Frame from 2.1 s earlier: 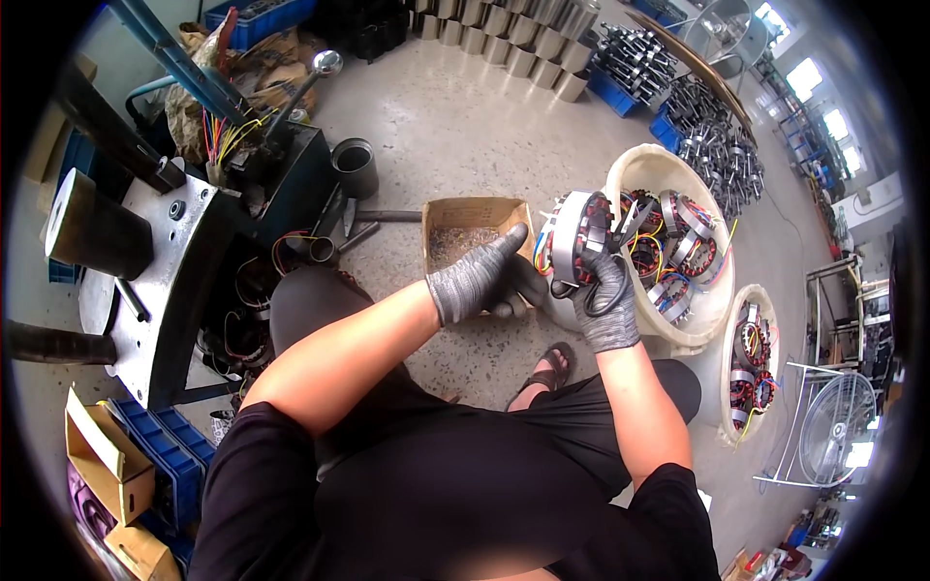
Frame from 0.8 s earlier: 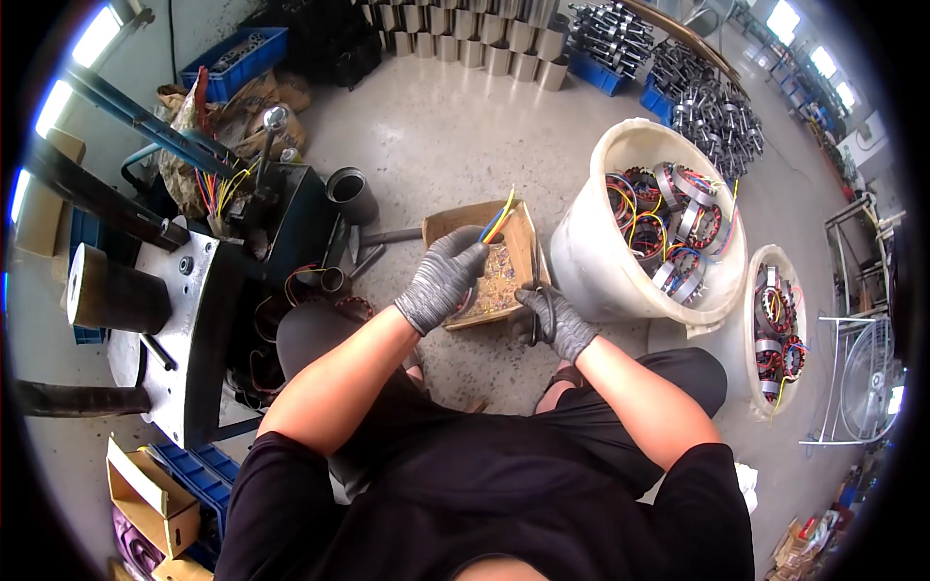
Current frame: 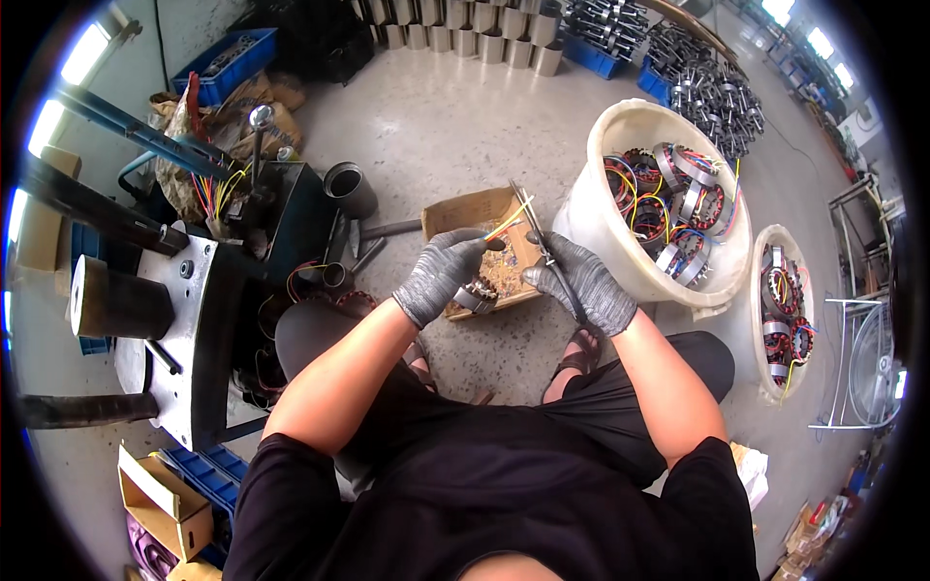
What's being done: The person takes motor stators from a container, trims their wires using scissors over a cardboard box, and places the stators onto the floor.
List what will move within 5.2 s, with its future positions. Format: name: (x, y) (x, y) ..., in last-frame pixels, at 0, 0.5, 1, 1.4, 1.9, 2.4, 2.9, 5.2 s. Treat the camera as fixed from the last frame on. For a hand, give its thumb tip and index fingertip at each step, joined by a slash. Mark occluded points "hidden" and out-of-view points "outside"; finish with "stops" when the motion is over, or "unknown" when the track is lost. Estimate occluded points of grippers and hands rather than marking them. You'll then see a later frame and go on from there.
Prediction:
black-handled scissors: (546, 254) (539, 265) (535, 265) (534, 262) (531, 265) (533, 270) (541, 260) (657, 178)
motor stator with colored wires: (475, 292) (487, 273) (480, 280) (488, 274) (491, 276) (478, 287) (473, 278) hidden
left hand: (486, 243)/(498, 247) (485, 240)/(498, 243) (501, 247)/(503, 245) (502, 243)/(511, 245) (490, 242)/(496, 245) (485, 252)/(489, 255) (476, 248)/(478, 251) (487, 213)/(491, 220)
right hand: (527, 274)/(529, 237) (519, 282)/(522, 260) (516, 277)/(515, 264) (517, 272)/(515, 265) (524, 281)/(515, 274) (524, 291)/(519, 280) (530, 271)/(522, 262) (639, 188)/(641, 185)

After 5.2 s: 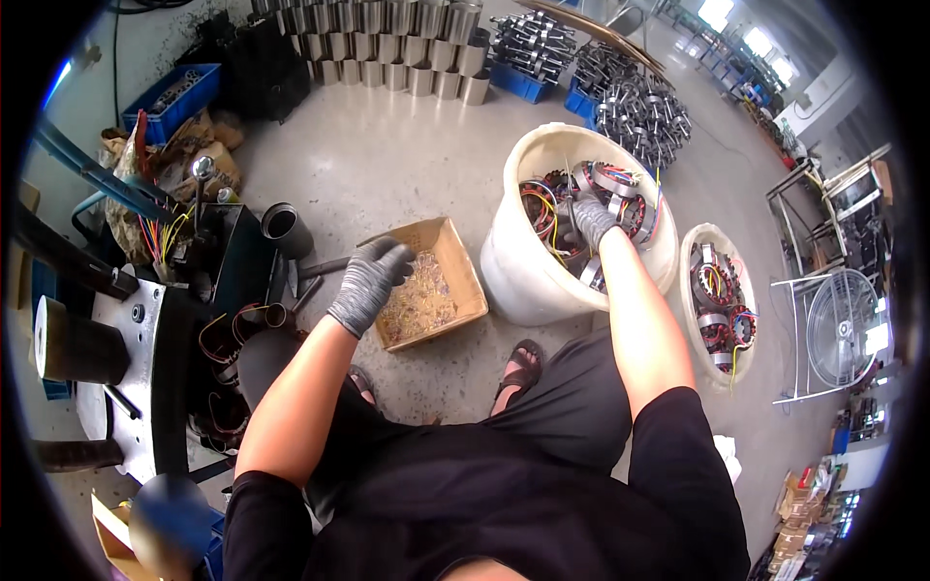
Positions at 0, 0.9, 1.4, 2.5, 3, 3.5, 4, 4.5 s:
black-handled scissors: (573, 196) (609, 180) (603, 169) (502, 247) (471, 234) (487, 299) (453, 326) (452, 287)
motor stator with colored wires: (615, 180) (618, 191) (602, 178) (424, 265) (460, 281) (454, 263) (399, 302) (366, 292)
left hand: (406, 249)/(411, 256) (431, 272)/(431, 276) (429, 281)/(424, 277) (421, 271)/(428, 246) (427, 268)/(420, 264) (404, 260)/(417, 253) (395, 247)/(419, 250) (374, 258)/(380, 247)
right hand: (555, 209)/(557, 205) (593, 198)/(601, 194) (603, 173)/(613, 164) (474, 243)/(489, 232) (470, 260)/(450, 257) (474, 262)/(456, 271) (438, 317)/(439, 325) (440, 301)/(438, 277)

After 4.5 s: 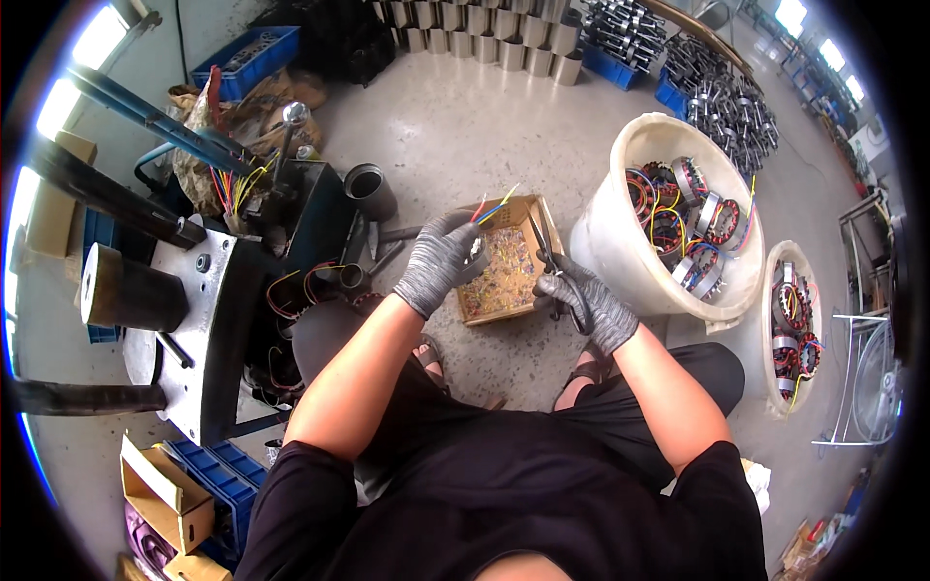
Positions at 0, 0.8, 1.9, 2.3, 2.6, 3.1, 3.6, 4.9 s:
black-handled scissors: (552, 267) (540, 278) (535, 283) (536, 276) (538, 275) (550, 270) (598, 235) (720, 200)
motor stator with colored wires: (469, 261) (489, 263) (497, 274) (492, 281) (498, 289) (467, 282) (329, 281) (327, 390)
left hand: (476, 226)/(483, 216) (487, 231)/(498, 230) (503, 249)/(512, 241) (508, 259)/(511, 251) (505, 264)/(508, 253) (468, 238)/(467, 231) (323, 250)/(323, 246) (328, 335)/(327, 333)
right hand: (540, 280)/(537, 255) (542, 298)/(526, 288) (527, 299)/(521, 298) (525, 293)/(522, 281) (531, 294)/(527, 291) (542, 280)/(534, 270) (596, 251)/(583, 233) (699, 183)/(704, 162)

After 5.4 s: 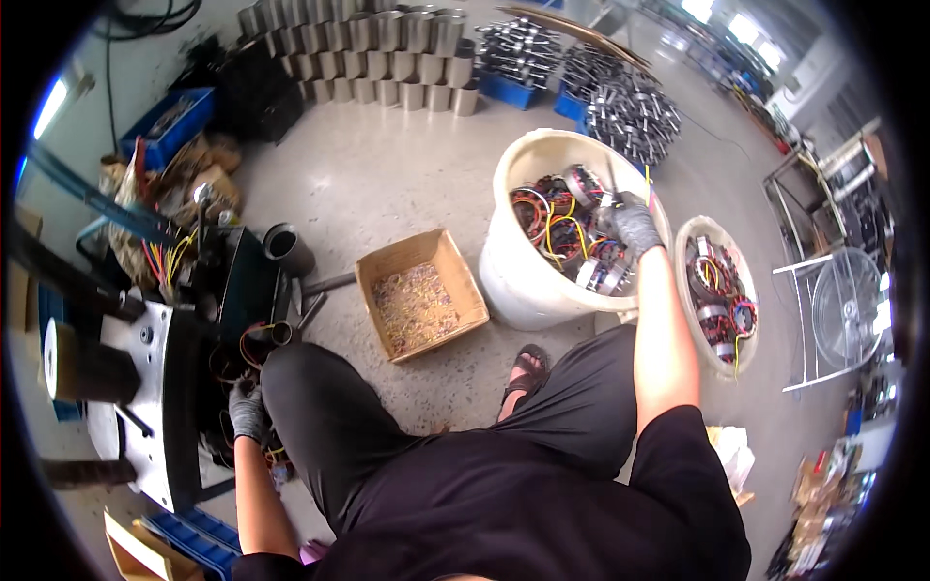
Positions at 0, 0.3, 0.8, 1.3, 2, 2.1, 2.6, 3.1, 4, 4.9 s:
black-handled scissors: (613, 196) (588, 189) (548, 179) (595, 182) (508, 310) (510, 309) (506, 322) (511, 313) (504, 290) (457, 307)
motor stator with colored wires: (529, 212) (529, 212) (543, 205) (545, 195) (449, 269) (450, 267) (444, 284) (457, 273) (444, 271) (392, 292)
left hand: (258, 385)/(250, 378) (247, 242)/(255, 241) (417, 250)/(417, 252) (435, 248)/(430, 241) (398, 230)/(416, 238) (361, 223)/(380, 226) (446, 262)/(437, 242) (335, 210)/(339, 215) (391, 243)/(415, 239) (386, 264)/(396, 255)
right hand: (600, 210)/(610, 199) (586, 238)/(594, 221) (553, 203)/(562, 189) (582, 196)/(587, 183) (493, 264)/(477, 274) (488, 273)/(476, 281) (474, 298)/(465, 281) (488, 280)/(478, 287) (485, 271)/(472, 286) (440, 323)/(443, 293)

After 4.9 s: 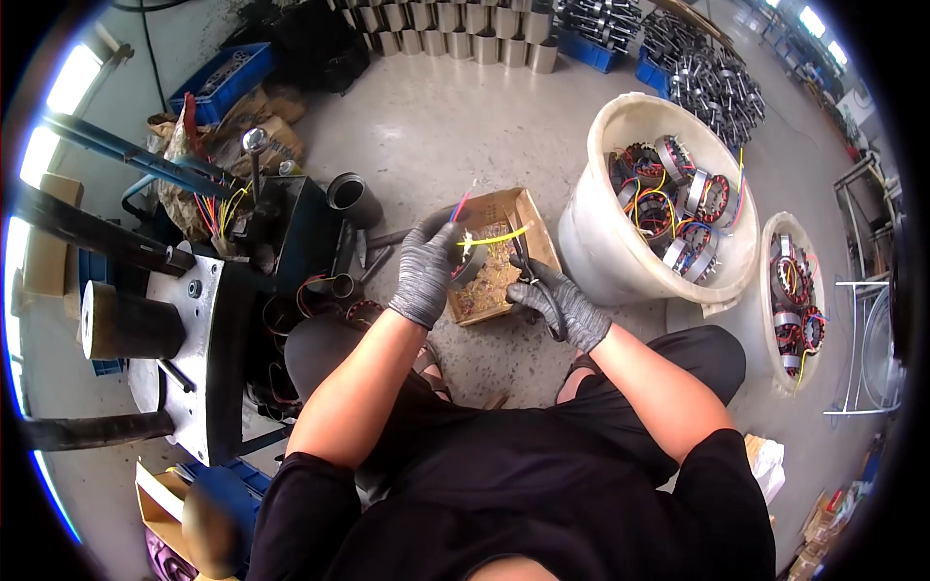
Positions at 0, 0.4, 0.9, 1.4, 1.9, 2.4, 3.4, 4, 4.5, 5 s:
black-handled scissors: (530, 276) (551, 275) (533, 276) (542, 272) (527, 267) (532, 267) (537, 269) (532, 271) (557, 259) (600, 235)
motor stator with colored wires: (464, 259) (471, 268) (466, 261) (465, 267) (479, 276) (493, 280) (485, 281) (493, 293) (426, 251) (313, 353)
left hand: (456, 225)/(467, 214) (462, 226)/(469, 217) (460, 224)/(464, 215) (466, 232)/(469, 217) (483, 241)/(489, 234) (494, 246)/(503, 241) (490, 248)/(502, 247) (495, 263)/(503, 264) (381, 193)/(393, 190) (292, 307)/(297, 303)
right hand: (511, 293)/(516, 260) (541, 282)/(528, 269) (521, 281)/(517, 290) (532, 287)/(522, 281) (516, 286)/(508, 267) (521, 282)/(512, 280) (527, 291)/(516, 272) (532, 294)/(520, 281) (551, 266)/(544, 260) (599, 233)/(578, 230)

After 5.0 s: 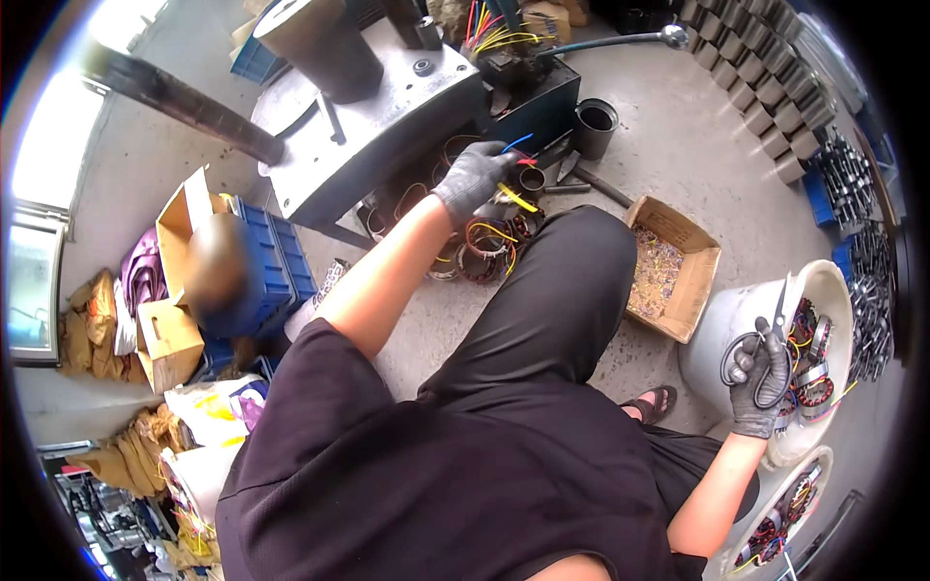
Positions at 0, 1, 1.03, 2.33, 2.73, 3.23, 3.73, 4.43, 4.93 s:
black-handled scissors: (770, 337) (794, 350) (798, 356) (822, 374) (824, 364) (832, 383) (848, 396) (761, 318) (755, 335)
motor stator with colored wires: (494, 208) (463, 324) (470, 324) hidden hidden hidden hidden hidden hidden
motor stator with colored wires: (821, 386) (821, 386) (821, 386) (821, 386) (823, 392) (819, 383) (841, 363) (750, 288) (745, 324)
left hand: (516, 158)/(516, 159) (453, 306)/(470, 307) (457, 307)/(475, 307) (704, 117)/(711, 117) (721, 262)/(721, 260) (723, 259)/(722, 253) (744, 302)/(747, 294) (716, 323)/(732, 293) (732, 289)/(727, 252)
right hand: (772, 335)/(760, 319) (797, 350)/(784, 329) (799, 354)/(786, 334) (812, 374)/(814, 376) (808, 367)/(818, 365) (824, 390)/(833, 398) (840, 380)/(841, 365) (761, 302)/(745, 298) (732, 321)/(750, 319)

